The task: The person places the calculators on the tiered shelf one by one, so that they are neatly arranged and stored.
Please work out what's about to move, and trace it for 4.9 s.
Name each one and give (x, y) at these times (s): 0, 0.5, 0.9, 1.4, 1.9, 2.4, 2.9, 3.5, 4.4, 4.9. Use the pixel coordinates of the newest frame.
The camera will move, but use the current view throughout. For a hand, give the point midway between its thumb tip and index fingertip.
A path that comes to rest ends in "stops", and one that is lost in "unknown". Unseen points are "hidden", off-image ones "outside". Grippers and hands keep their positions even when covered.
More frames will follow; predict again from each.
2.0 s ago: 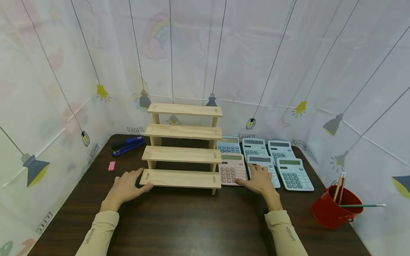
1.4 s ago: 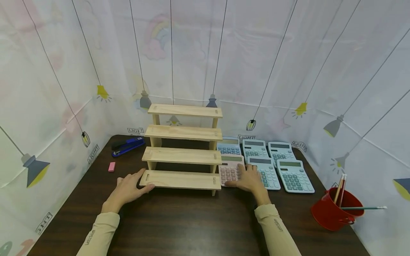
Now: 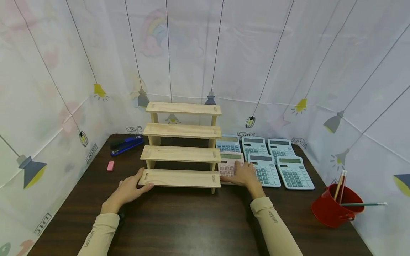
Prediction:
pink calculator: (231, 167) (231, 166) (233, 165) (240, 163) (244, 151) (239, 129) (228, 115) (219, 108) (205, 104) (195, 105)
right hand: (235, 168) (234, 168) (236, 168) (243, 166) (247, 156) (242, 135) (231, 121) (222, 114) (209, 108) (201, 112)

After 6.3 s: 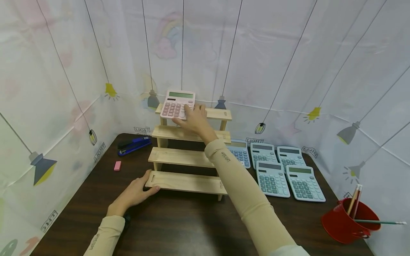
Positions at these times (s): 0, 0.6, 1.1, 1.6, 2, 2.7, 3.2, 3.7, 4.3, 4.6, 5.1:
light blue calculator: (272, 178) (272, 178) (272, 178) (272, 178) (272, 178) (272, 178) (270, 179) (270, 176) (269, 176) (269, 176) (270, 160)
right hand: (186, 114) (199, 113) (228, 127) (254, 149) (269, 163) (277, 174) (271, 175) (267, 177) (268, 177) (268, 175) (267, 161)

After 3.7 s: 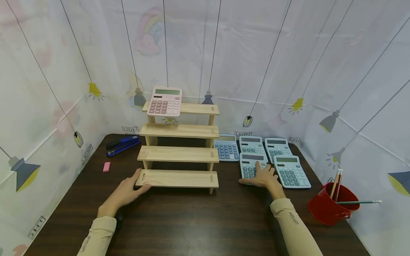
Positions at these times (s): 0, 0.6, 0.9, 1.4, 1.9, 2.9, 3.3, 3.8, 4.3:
light blue calculator: (255, 167) (254, 167) (254, 166) (252, 151) (248, 137) (231, 113) (226, 110) (217, 108) (209, 107)
right hand: (255, 169) (256, 168) (256, 167) (255, 154) (250, 140) (234, 118) (228, 115) (220, 113) (214, 113)

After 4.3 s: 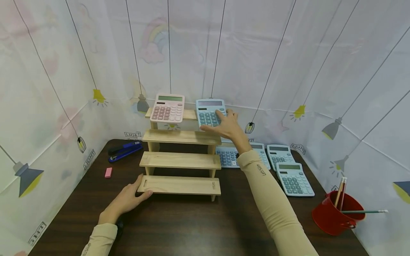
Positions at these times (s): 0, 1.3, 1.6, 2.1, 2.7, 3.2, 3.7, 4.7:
light blue calculator: (211, 113) (201, 110) stops
right hand: (216, 119) (206, 115) (204, 114) (208, 112) (231, 124) (252, 145) (278, 162) (293, 175)

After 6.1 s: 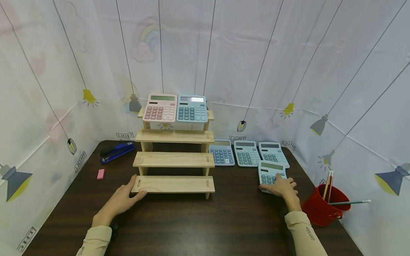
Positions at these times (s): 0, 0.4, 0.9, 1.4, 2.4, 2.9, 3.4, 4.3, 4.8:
light blue calculator: (272, 176) (266, 172) (253, 157) (235, 143) (218, 139) (213, 138) (208, 138) (196, 138) (193, 138)
right hand: (275, 178) (269, 174) (256, 159) (239, 147) (224, 143) (217, 142) (211, 143) (200, 142) (198, 142)

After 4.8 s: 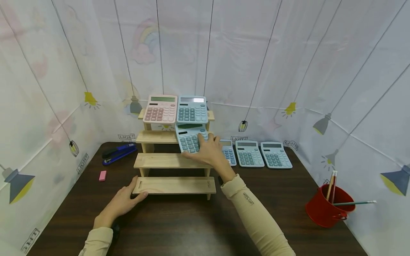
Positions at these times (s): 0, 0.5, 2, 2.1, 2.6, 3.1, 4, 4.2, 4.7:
light blue calculator: (193, 139) (186, 138) (162, 134) stops
right hand: (198, 142) (195, 143) (173, 140) (172, 139) (171, 138) (181, 139) (233, 150) (235, 154) (231, 154)

